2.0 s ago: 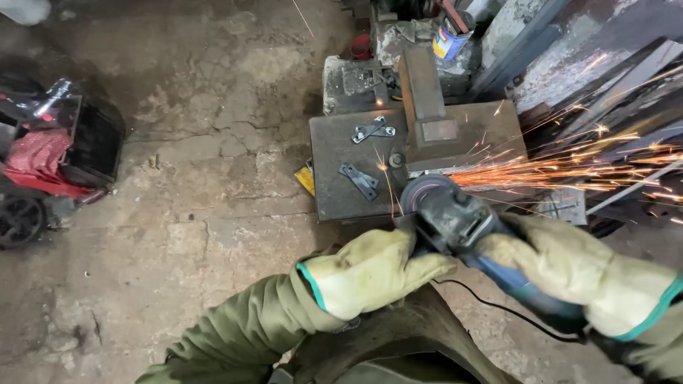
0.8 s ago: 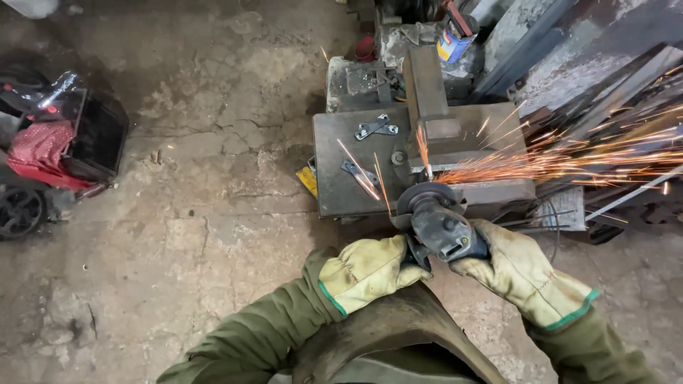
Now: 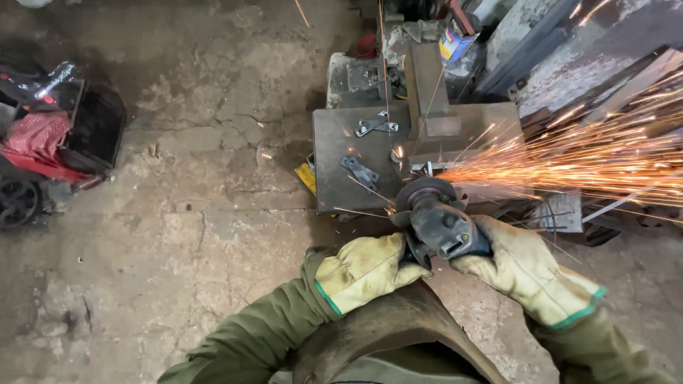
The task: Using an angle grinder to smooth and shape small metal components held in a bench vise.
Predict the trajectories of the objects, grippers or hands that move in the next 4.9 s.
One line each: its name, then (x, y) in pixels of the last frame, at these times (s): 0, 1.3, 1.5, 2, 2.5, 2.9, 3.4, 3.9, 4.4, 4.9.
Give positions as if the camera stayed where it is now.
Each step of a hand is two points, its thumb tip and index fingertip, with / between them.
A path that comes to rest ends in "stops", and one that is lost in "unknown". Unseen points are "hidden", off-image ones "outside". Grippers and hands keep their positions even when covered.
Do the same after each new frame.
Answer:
corded angle grinder: (445, 227) (442, 227) (442, 226) (441, 226) (469, 232) (494, 225) (443, 222) (440, 226) (476, 235) (495, 224)
left hand: (423, 276)/(404, 239) (424, 275)/(395, 247) (422, 277)/(394, 248) (421, 277)/(399, 244) (436, 272)/(412, 260) (451, 223)/(423, 248) (422, 274)/(395, 243) (421, 272)/(404, 247) (440, 265)/(419, 259) (449, 225)/(448, 240)
right hand: (455, 266)/(463, 221) (452, 268)/(461, 217) (449, 267)/(461, 220) (445, 262)/(460, 221) (478, 249)/(480, 231) (497, 226)/(506, 238) (452, 263)/(464, 214) (450, 265)/(461, 221) (487, 241)/(488, 229) (501, 234)/(485, 222)

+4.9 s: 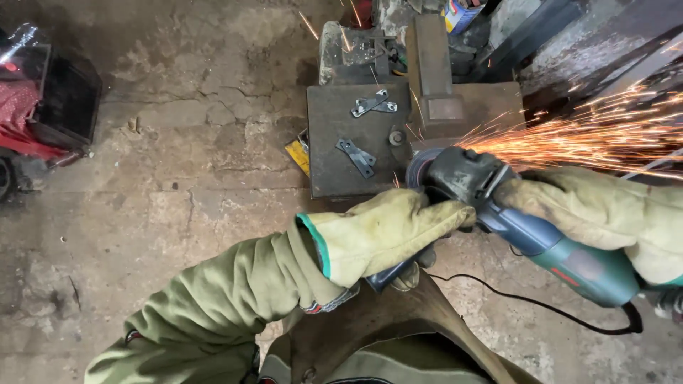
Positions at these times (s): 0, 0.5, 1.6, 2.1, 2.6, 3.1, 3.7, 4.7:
corded angle grinder: (504, 215) (448, 219) (468, 203) (431, 181) (411, 222) (467, 191) (417, 237) (309, 165)
left hand: (458, 218)/(454, 231) (432, 273)/(400, 241) (618, 303)/(566, 265) (641, 210)/(594, 187) (595, 274)/(559, 260) (654, 245)/(614, 244) (487, 337)/(441, 309) (268, 188)/(273, 175)
right hand: (510, 226)/(490, 211) (457, 262)/(465, 213) (448, 268)/(431, 225) (460, 274)/(442, 247) (459, 283)/(438, 260) (484, 295)/(449, 261) (399, 271)/(393, 245) (305, 212)/(315, 185)

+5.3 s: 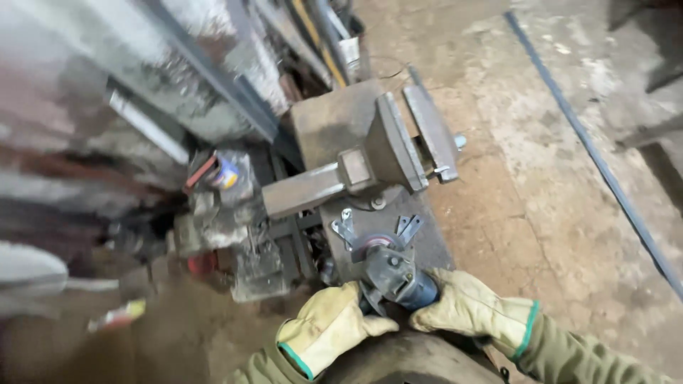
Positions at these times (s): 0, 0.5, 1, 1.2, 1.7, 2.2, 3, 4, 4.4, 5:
corded angle grinder: (395, 277) (410, 267) (389, 223) (393, 212) (395, 210) (393, 211) (396, 210) (389, 212) (393, 206) (395, 207)
left hand: (387, 325)/(373, 292) (372, 301)/(360, 254) (342, 224)/(347, 219) (349, 224)/(347, 184) (344, 201)/(342, 192) (339, 193)/(353, 198) (344, 203)/(357, 194) (343, 220)/(349, 192) (347, 202)/(354, 181) (346, 186)/(354, 181)
right hand: (417, 321)/(415, 293) (405, 311)/(413, 270) (372, 265)/(396, 245) (374, 253)/(400, 241) (372, 247)/(409, 228) (371, 243)/(403, 230) (372, 241)/(407, 227) (370, 247)/(398, 231) (376, 244)/(406, 225) (376, 244)/(408, 225)

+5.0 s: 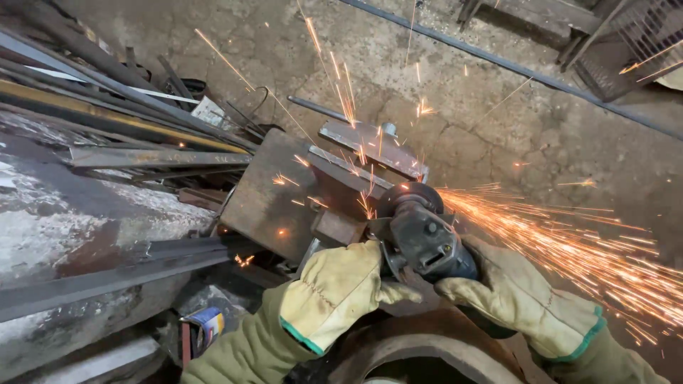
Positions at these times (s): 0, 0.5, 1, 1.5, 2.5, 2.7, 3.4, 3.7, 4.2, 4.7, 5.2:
corded angle grinder: (429, 244) (433, 239) (431, 240) (429, 246) (428, 245) (421, 242) (421, 249) (424, 241) (440, 245) (472, 245) (423, 242)
left hand: (380, 270)/(383, 259) (394, 277)/(383, 266) (383, 273)/(387, 267) (399, 293)/(379, 272) (395, 282)/(393, 260) (399, 292)/(383, 258) (390, 297)/(395, 265) (404, 288)/(388, 253) (395, 287)/(391, 272) (420, 280)/(434, 251) (399, 296)/(383, 253)
right hand: (441, 287)/(440, 240) (445, 284)/(447, 243) (440, 283)/(441, 240) (441, 290)/(440, 247) (436, 288)/(441, 237) (435, 287)/(434, 241) (433, 290)/(439, 233) (435, 286)/(450, 236) (465, 290)/(456, 256) (512, 271)/(495, 252) (433, 291)/(443, 238)

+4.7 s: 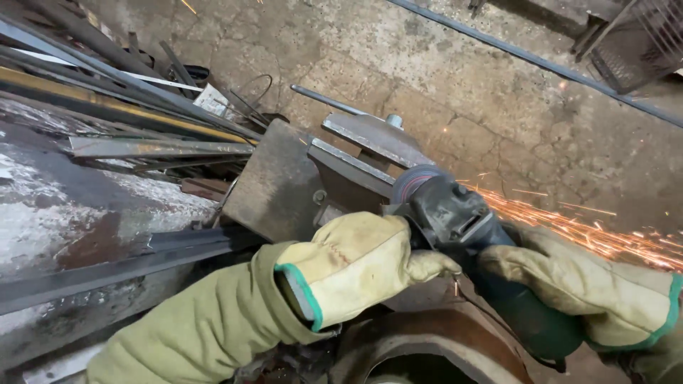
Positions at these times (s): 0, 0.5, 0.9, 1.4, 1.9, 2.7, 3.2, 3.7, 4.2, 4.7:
corded angle grinder: (475, 240) (424, 237) (424, 236) (473, 240) (426, 235) (439, 240) (468, 242) (423, 240) (451, 283) (453, 245)
left hand: (420, 277)/(435, 248) (399, 292)/(383, 248) (403, 290)/(388, 248) (435, 276)/(405, 256) (402, 283)/(389, 245) (411, 292)/(387, 256) (399, 273)/(416, 253) (409, 294)/(396, 245) outside/(415, 359) (577, 346)/(546, 328)
right hand: (516, 267)/(500, 247) (434, 286)/(445, 232) (438, 285)/(446, 231) (502, 256)/(490, 245) (436, 285)/(448, 226) (448, 286)/(449, 232) (500, 273)/(482, 251) (433, 291)/(447, 238) (441, 339)/(426, 288) (419, 300)/(400, 264)

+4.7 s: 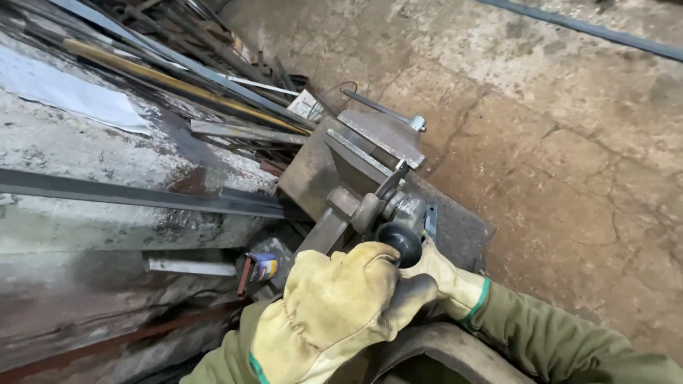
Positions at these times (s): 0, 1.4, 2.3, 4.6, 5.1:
corded angle grinder: (399, 219) (408, 196) (390, 196) (568, 33) outside
left hand: (425, 292)/(396, 268) (456, 233)/(437, 230) (411, 256)/(395, 228) unknown
right hand: (387, 272)/(384, 241) (402, 264)/(383, 237) (374, 258)/(365, 233) (615, 150)/(594, 160) outside

